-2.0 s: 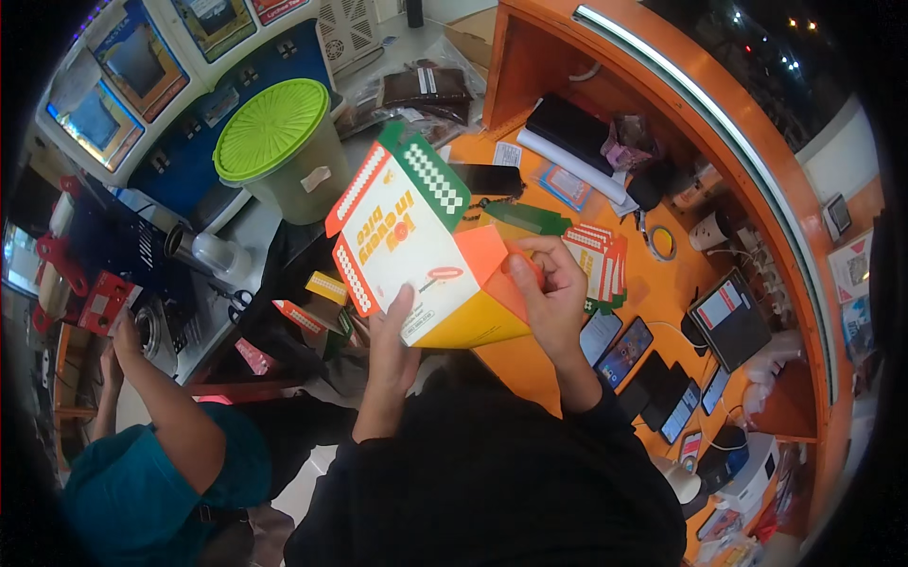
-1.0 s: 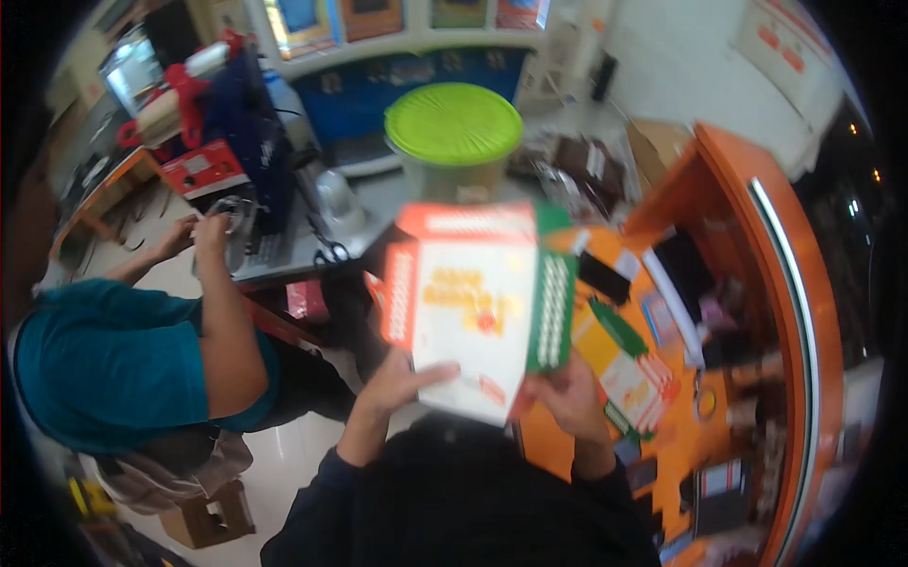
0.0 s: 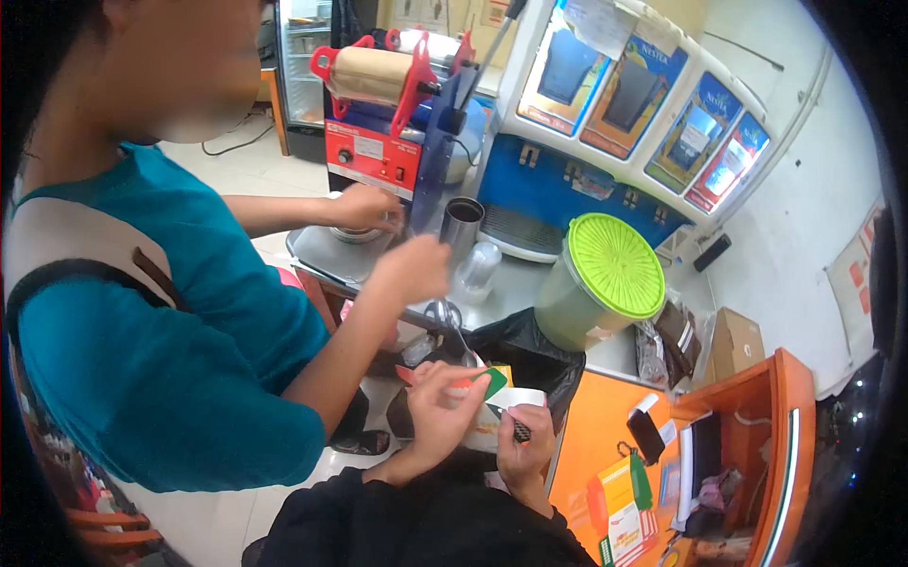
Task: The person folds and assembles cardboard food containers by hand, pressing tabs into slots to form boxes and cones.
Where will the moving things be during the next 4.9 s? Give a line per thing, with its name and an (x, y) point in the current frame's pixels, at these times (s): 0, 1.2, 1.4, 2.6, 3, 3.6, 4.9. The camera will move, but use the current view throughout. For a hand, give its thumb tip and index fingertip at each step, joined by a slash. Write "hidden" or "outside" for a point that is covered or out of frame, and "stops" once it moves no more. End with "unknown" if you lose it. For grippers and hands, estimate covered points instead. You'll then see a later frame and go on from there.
printed cardboard food box: (490, 400) (545, 391) (553, 390) (525, 386) (482, 439) (454, 471) (541, 432)
left hand: (484, 380)/(479, 375) (519, 429)/(523, 412) (525, 435)/(532, 424) (515, 408)/(511, 396) (466, 412)/(463, 403) (449, 448)/(462, 446) (511, 406)/(514, 396)
right hand: (499, 416)/(511, 412) (531, 433)/(535, 432) (533, 438)/(537, 438) (506, 423)/(517, 420) (489, 407)/(497, 398) (492, 365)/(492, 384) (531, 405)/(545, 403)

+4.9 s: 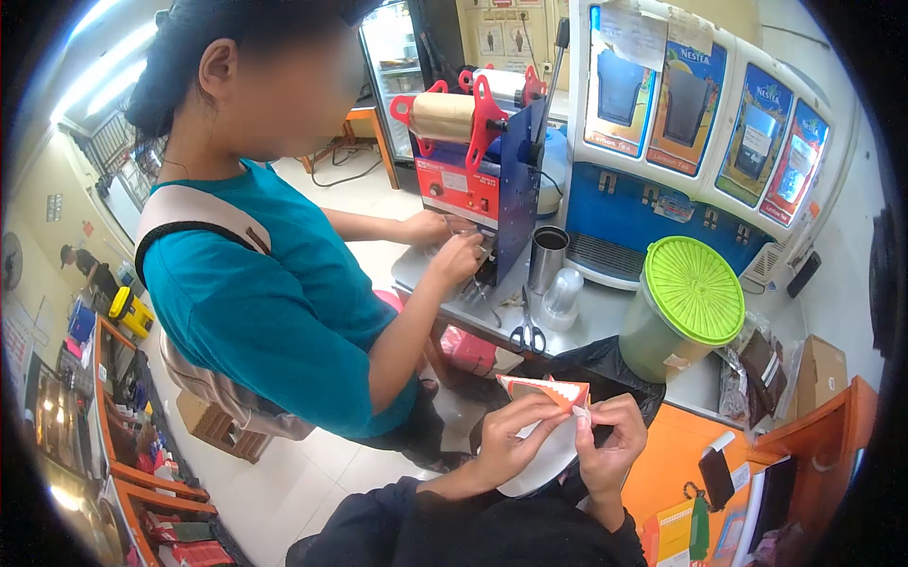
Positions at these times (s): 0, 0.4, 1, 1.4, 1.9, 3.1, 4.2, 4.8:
printed cardboard food box: (546, 425) (531, 405) (549, 444) (606, 406) (541, 438) stops
black plastic bag: (589, 386) (589, 386) (589, 386) (563, 415) (574, 418) (553, 400) (547, 400) (541, 390)
left hand: (561, 419)/(563, 409) (545, 410)/(541, 395) (558, 435)/(568, 419) (531, 421)/(496, 381) (501, 426)/(495, 410) (515, 381)/(507, 393) (504, 411)/(496, 416) (491, 398)/(489, 398)
right hand: (578, 419)/(590, 418) (554, 417)/(556, 398) (583, 421)/(587, 396) (632, 414)/(644, 398) (585, 483)/(601, 469) (629, 467)/(624, 462) (602, 504)/(605, 500) (678, 524)/(709, 512)

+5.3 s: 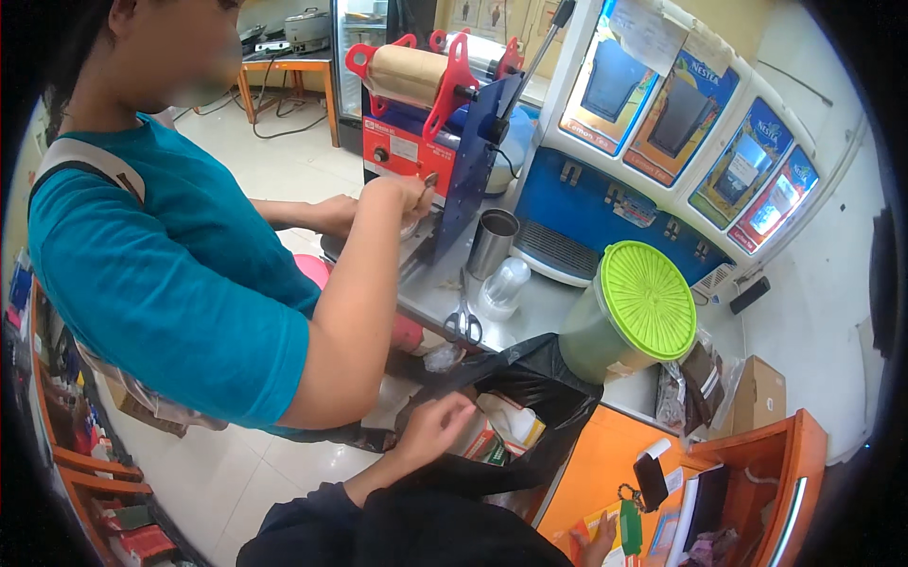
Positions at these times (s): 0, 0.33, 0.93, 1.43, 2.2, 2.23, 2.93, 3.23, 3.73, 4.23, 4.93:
printed cardboard food box: (603, 541) (610, 524) (453, 453) (327, 442) (452, 467) (450, 460) (429, 354) (572, 490) (633, 507) (629, 533) (690, 560)
left hand: (470, 411)/(467, 408) (491, 435)/(489, 434) (497, 442)/(506, 428) (469, 449)/(468, 437) (509, 463)/(511, 452) (507, 462)/(509, 452) (496, 434)/(500, 426) (505, 455)/(512, 450) (567, 422)/(553, 418) (568, 456)/(559, 451) (557, 506)/(558, 507)
right hand: (587, 528)/(608, 515) (642, 517)/(652, 515) (501, 477)/(508, 455) (510, 465)/(520, 460) (524, 457)/(532, 462) (523, 456)/(530, 461) (507, 463)/(526, 428) (631, 447)/(626, 435) (573, 459)/(587, 459) (564, 470)/(572, 471) (602, 482)/(616, 460)

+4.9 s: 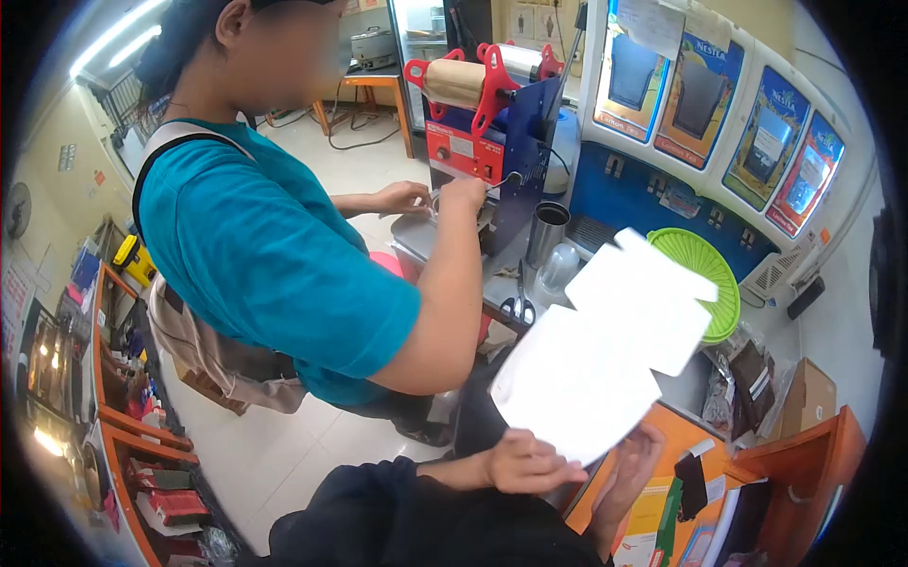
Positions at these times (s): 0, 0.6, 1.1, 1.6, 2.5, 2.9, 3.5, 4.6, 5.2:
printed cardboard food box: (599, 354) (555, 387) (557, 427) (562, 410) (589, 391) (641, 411) (617, 401) (470, 392) (431, 385)
left hand: (576, 469)/(575, 465) (595, 444)/(604, 441) (562, 357)/(575, 360) (468, 177)/(467, 187) (594, 384)/(602, 368) (604, 435)/(618, 418) (589, 427)/(597, 404) (461, 360)/(452, 343) (400, 344)/(393, 344)
right hand: (626, 451)/(643, 430) (605, 462)/(612, 460) (620, 453)/(622, 467) (629, 456)/(627, 471) (652, 473)/(676, 450) (686, 465)/(681, 460) (635, 479)/(641, 477) (493, 360)/(494, 351) (560, 239)/(568, 236)

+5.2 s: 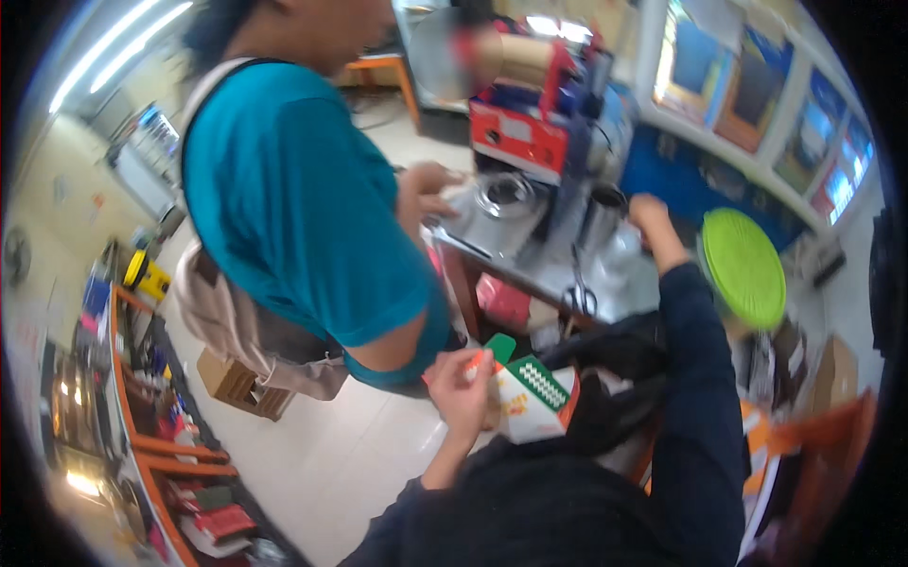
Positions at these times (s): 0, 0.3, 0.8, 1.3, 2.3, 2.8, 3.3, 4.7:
printed cardboard food box: (522, 397) (524, 374) (635, 373) (654, 387) (649, 454) (649, 425) (633, 406) (670, 389)
left hand: (485, 357)/(477, 358) (478, 355)/(475, 363) (589, 350)/(578, 361) (645, 405)/(638, 398) (675, 424)/(653, 430) (676, 422)/(677, 408) (671, 412)/(679, 403) (624, 411)/(630, 385)
right hand: (620, 225)/(626, 221) (563, 323)/(562, 297) (610, 403)/(613, 390) (649, 423)/(665, 418) (715, 439)/(693, 443) (685, 447)/(697, 435) (689, 420)/(699, 419) (710, 397)/(705, 386)

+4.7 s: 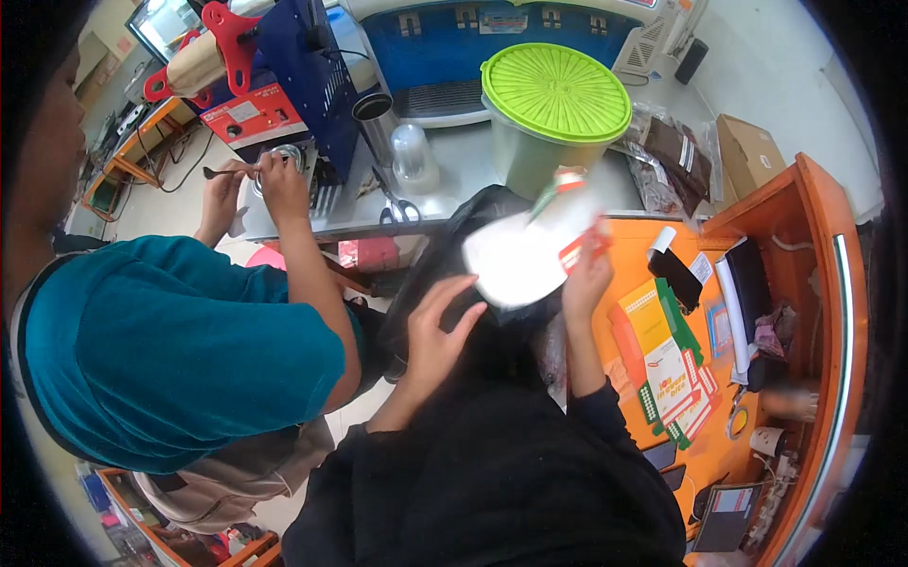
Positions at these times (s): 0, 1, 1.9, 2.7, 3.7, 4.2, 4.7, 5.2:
printed cardboard food box: (532, 252) (505, 279) (505, 279) hidden hidden hidden hidden hidden
printed cardboard food box: (658, 349) (662, 346) (606, 293) (420, 308) (496, 254) (492, 474) outside outside
left hand: (480, 308)/(469, 279) (492, 381)/(498, 368) (543, 327)/(533, 279) (480, 336)/(473, 315) (522, 315)/(519, 295) (456, 454)/(443, 407) outside/(408, 563) outside
right hand: (581, 239)/(571, 230) (627, 328)/(657, 308) (610, 312)/(614, 305) (503, 307)/(515, 318) (521, 353)/(535, 300) (583, 427)/(591, 425) outside outside

